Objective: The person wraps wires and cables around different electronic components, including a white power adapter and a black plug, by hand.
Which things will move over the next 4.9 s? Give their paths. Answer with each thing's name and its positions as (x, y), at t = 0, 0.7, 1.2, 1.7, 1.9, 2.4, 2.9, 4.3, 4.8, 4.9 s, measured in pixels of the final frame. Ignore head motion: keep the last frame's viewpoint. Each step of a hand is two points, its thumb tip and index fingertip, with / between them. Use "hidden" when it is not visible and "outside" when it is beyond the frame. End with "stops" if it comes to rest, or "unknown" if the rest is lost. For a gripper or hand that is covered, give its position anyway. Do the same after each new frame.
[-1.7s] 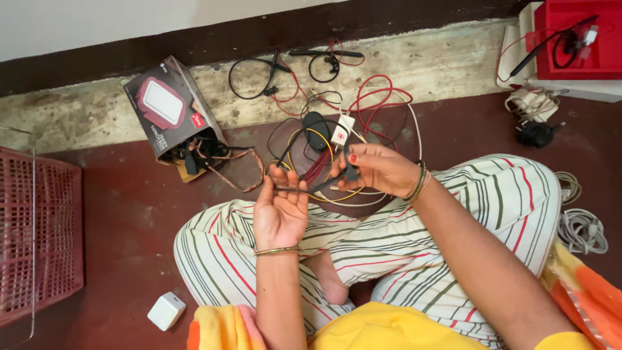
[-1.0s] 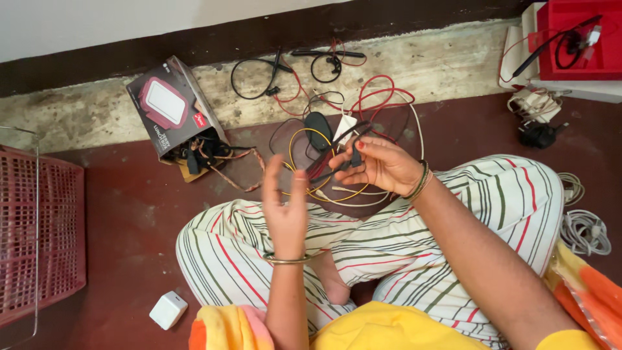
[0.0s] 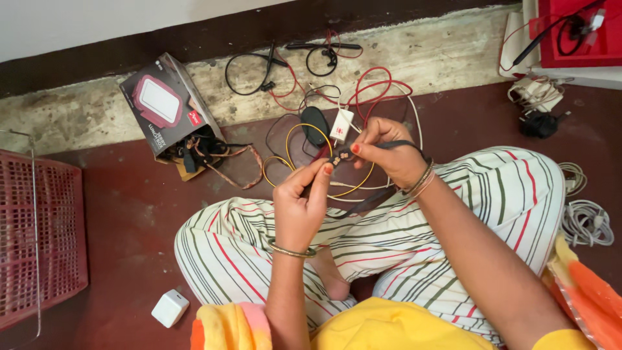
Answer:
flat black cable: (381, 194) (382, 195) (381, 197) (384, 196) (385, 195) (384, 196) (398, 155) (398, 154) (404, 164) (404, 164)
left hand: (328, 169)/(326, 162) (337, 182)/(338, 183) (337, 187)/(340, 185) (330, 172)/(333, 166) (327, 172)/(329, 163) (333, 180)/(328, 169) (331, 175)/(329, 163) (335, 173)/(333, 155) (339, 174)/(339, 158) (340, 175)/(339, 158)
right hand: (358, 146)/(370, 145) (361, 165)/(375, 157) (357, 167)/(371, 160) (352, 161)/(363, 157) (351, 158)/(360, 156) (348, 161)/(354, 160) (342, 174)/(338, 159) (345, 172)/(341, 157) (352, 174)/(350, 160) (352, 174)/(350, 160)

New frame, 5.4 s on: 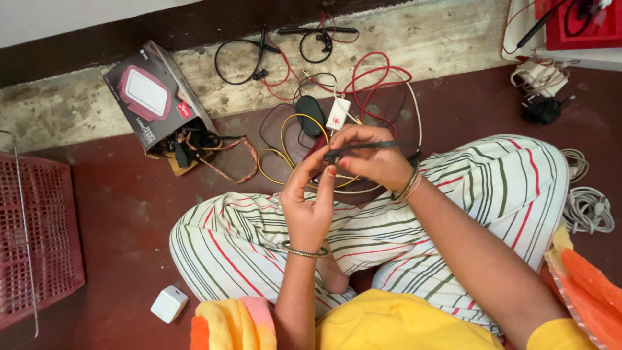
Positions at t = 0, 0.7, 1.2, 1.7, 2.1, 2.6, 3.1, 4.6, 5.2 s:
flat black cable: (394, 145) (380, 146) (396, 166) (400, 168) (408, 171) (419, 193) (403, 197) (445, 115) (565, 136)
left hand: (331, 169)/(324, 150) (335, 167)/(325, 160) (369, 176)/(353, 164) (380, 175)/(364, 165) (370, 175)/(357, 163) (320, 178)/(315, 167) (318, 182)/(314, 165) (415, 151)/(386, 115) (592, 203)/(574, 144)
right hand: (343, 163)/(338, 149) (345, 159)/(338, 152) (373, 167)/(377, 162) (381, 173)/(393, 165) (376, 172)/(379, 157) (358, 162)/(359, 151) (338, 175)/(337, 167) (438, 115)/(420, 112) outside/(600, 122)

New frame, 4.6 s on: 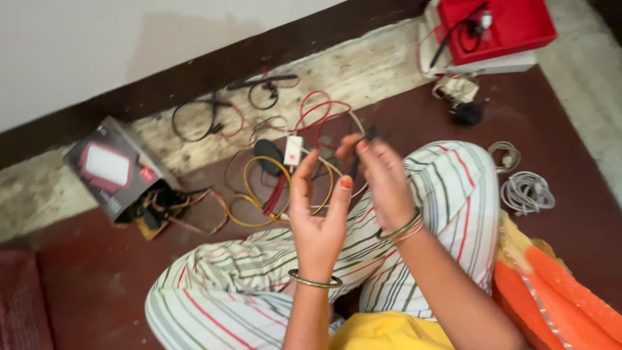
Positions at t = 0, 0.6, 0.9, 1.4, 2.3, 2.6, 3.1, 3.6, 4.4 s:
flat black cable: (363, 148) (486, 138) (509, 136) (492, 109) stops
flat red cable: (274, 194) (274, 194) (274, 194) (274, 194) (255, 203) (262, 191) (254, 189) (259, 173) (234, 155)
thin yellow cable: (272, 191) (272, 191) (272, 191) (272, 191) (286, 182) (289, 163) (281, 177) (297, 181) (301, 183)
left hand: (349, 183)/(318, 154) (500, 200)/(475, 152) (398, 188)/(379, 162) (288, 210)/(264, 193) (233, 199)/(235, 203) (233, 205)/(238, 209) (228, 206)/(237, 205) (242, 201)/(250, 194) (224, 195)/(233, 185)
right hand: (367, 144)/(351, 144) (546, 134)/(513, 119) (559, 139)/(532, 136) (345, 120)/(336, 113) (286, 191)/(281, 183) (295, 169)/(292, 164) (285, 183)/(278, 165) (281, 204)/(278, 197) (280, 237)/(279, 228)

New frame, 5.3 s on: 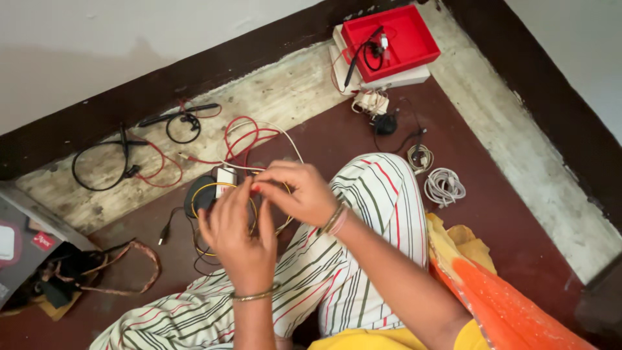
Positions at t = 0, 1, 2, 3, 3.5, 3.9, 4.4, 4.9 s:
flat black cable: (412, 115) (421, 124) (280, 166) (306, 164) (302, 158) (292, 168) (266, 143) (272, 128)
flat red cable: (255, 187) (271, 206) (212, 279) (219, 286) (216, 292) (217, 293) (190, 261) (218, 261)
left hand: (267, 201)/(245, 178) (275, 196)/(273, 189) (223, 264)/(220, 255) (230, 269)/(229, 261) (231, 270)/(228, 263) (232, 270)/(230, 257) (237, 277)/(223, 270) (234, 271)/(219, 263)
right hand: (261, 186)/(257, 180) (423, 128)/(428, 127) (261, 201)/(255, 192) (259, 218)/(257, 206) (258, 214)/(255, 204) (262, 214)/(257, 205) (283, 207)/(275, 195) (270, 220)/(266, 207)

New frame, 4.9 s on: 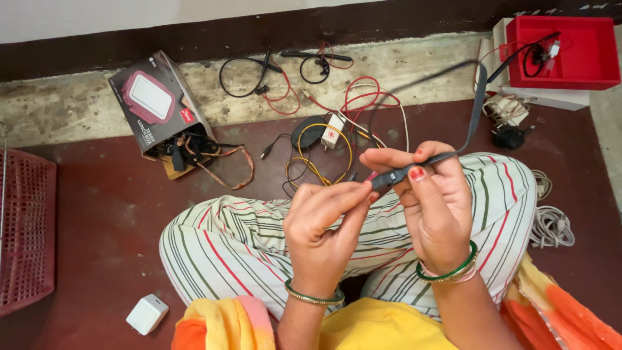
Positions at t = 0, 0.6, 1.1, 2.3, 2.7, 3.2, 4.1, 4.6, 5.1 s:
flat black cable: (479, 83) (476, 94) (480, 90) (338, 115) (362, 80) (354, 95) (346, 98) (259, 123) (263, 189)
flat red cable: (364, 183) (339, 214) (340, 215) (325, 184) (331, 201) (317, 210) (342, 221) (328, 223) (338, 209)
left hand: (370, 198)/(367, 184) (372, 196)/(367, 184) (375, 196)/(373, 185) (271, 178)/(277, 166) (290, 187)/(297, 182) (273, 191)/(284, 181) (273, 196)/(285, 178) (306, 195)/(315, 186) (320, 194)/(326, 191)
right hand: (417, 169)/(419, 156) (409, 172)/(408, 157) (407, 174)/(404, 158) (416, 167)/(412, 145) (343, 205)/(326, 182) (382, 192)/(374, 177) (413, 202)/(412, 202) (341, 192)/(328, 184) (361, 187)/(329, 174)

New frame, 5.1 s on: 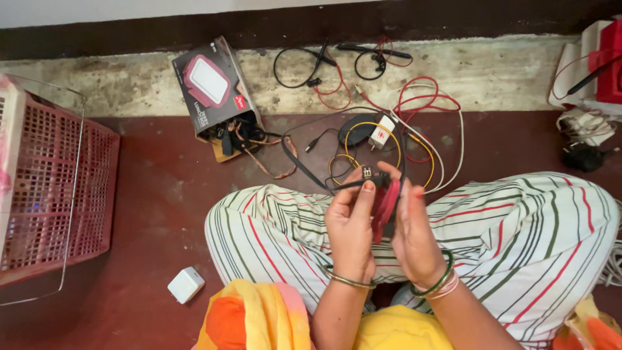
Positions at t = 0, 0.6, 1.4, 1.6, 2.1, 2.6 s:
flat black cable: (311, 175) (394, 132) (445, 168) (476, 177) (595, 187) (603, 208)
flat red cable: (386, 204) (429, 199) (450, 180) (457, 189) (601, 179) (600, 215)
left hand: (368, 186)/(374, 185) (371, 193)/(333, 144) (435, 226)/(415, 179) (431, 219)/(405, 176) (596, 235)/(557, 167) outside
right hand: (416, 184)/(381, 167) (423, 176)/(420, 158) (432, 170)/(428, 160) (482, 155)/(470, 154) outside (596, 210)/(599, 206)

